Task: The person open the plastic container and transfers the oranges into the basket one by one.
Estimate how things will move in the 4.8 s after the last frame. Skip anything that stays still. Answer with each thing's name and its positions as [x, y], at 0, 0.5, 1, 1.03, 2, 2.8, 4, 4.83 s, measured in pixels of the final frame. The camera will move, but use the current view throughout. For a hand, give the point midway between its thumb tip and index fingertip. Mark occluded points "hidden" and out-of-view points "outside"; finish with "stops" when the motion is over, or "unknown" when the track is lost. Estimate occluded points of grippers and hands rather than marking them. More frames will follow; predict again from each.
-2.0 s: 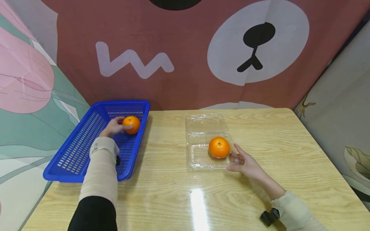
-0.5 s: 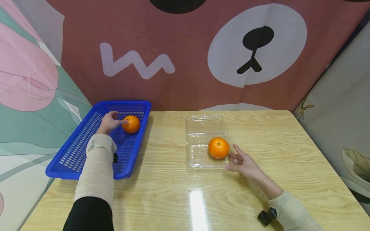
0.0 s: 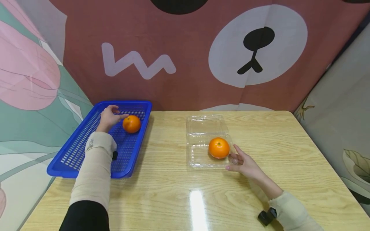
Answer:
left hand: [124, 111] [122, 107] [124, 103] [124, 103] [136, 94] [155, 95] [180, 109] [195, 127]

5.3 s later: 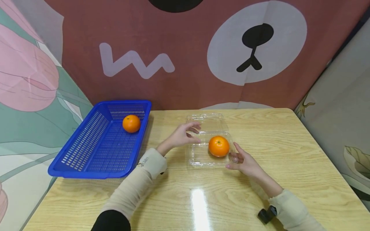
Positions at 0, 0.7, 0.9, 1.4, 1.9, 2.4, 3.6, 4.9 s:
orange: [219, 146] [219, 146] [219, 146] [219, 146] [220, 149] [220, 149] [218, 148] [214, 139]
left hand: [203, 133] [214, 139] [215, 140] [217, 142] [219, 146] [222, 148] [221, 146] [216, 137]

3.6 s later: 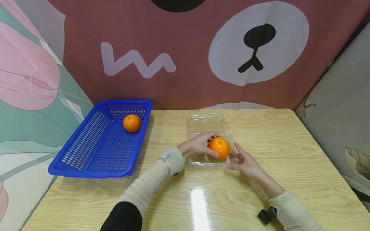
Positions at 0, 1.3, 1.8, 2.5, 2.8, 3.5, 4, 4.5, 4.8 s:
orange: [219, 148] [215, 139] [212, 134] [204, 122] [200, 118] [185, 110] [173, 104] [162, 101] [154, 100]
left hand: [222, 146] [217, 137] [214, 132] [205, 119] [201, 114] [186, 107] [174, 102] [162, 98] [154, 96]

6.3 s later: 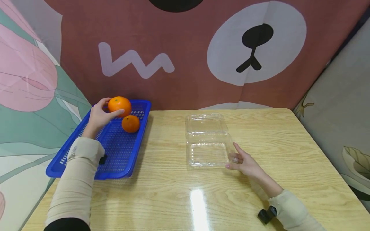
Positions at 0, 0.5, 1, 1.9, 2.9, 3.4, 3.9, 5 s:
orange: [119, 107] [111, 110] [108, 115] [110, 123] [110, 128] stops
left hand: [117, 103] [109, 108] [106, 113] [107, 122] [108, 127] [107, 128] [104, 124] [110, 109]

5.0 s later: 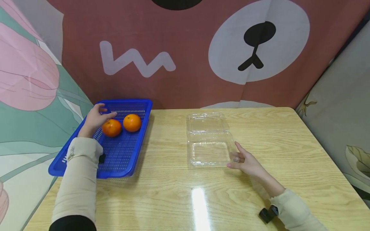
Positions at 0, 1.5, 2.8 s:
left hand: [111, 108] [143, 98] unknown

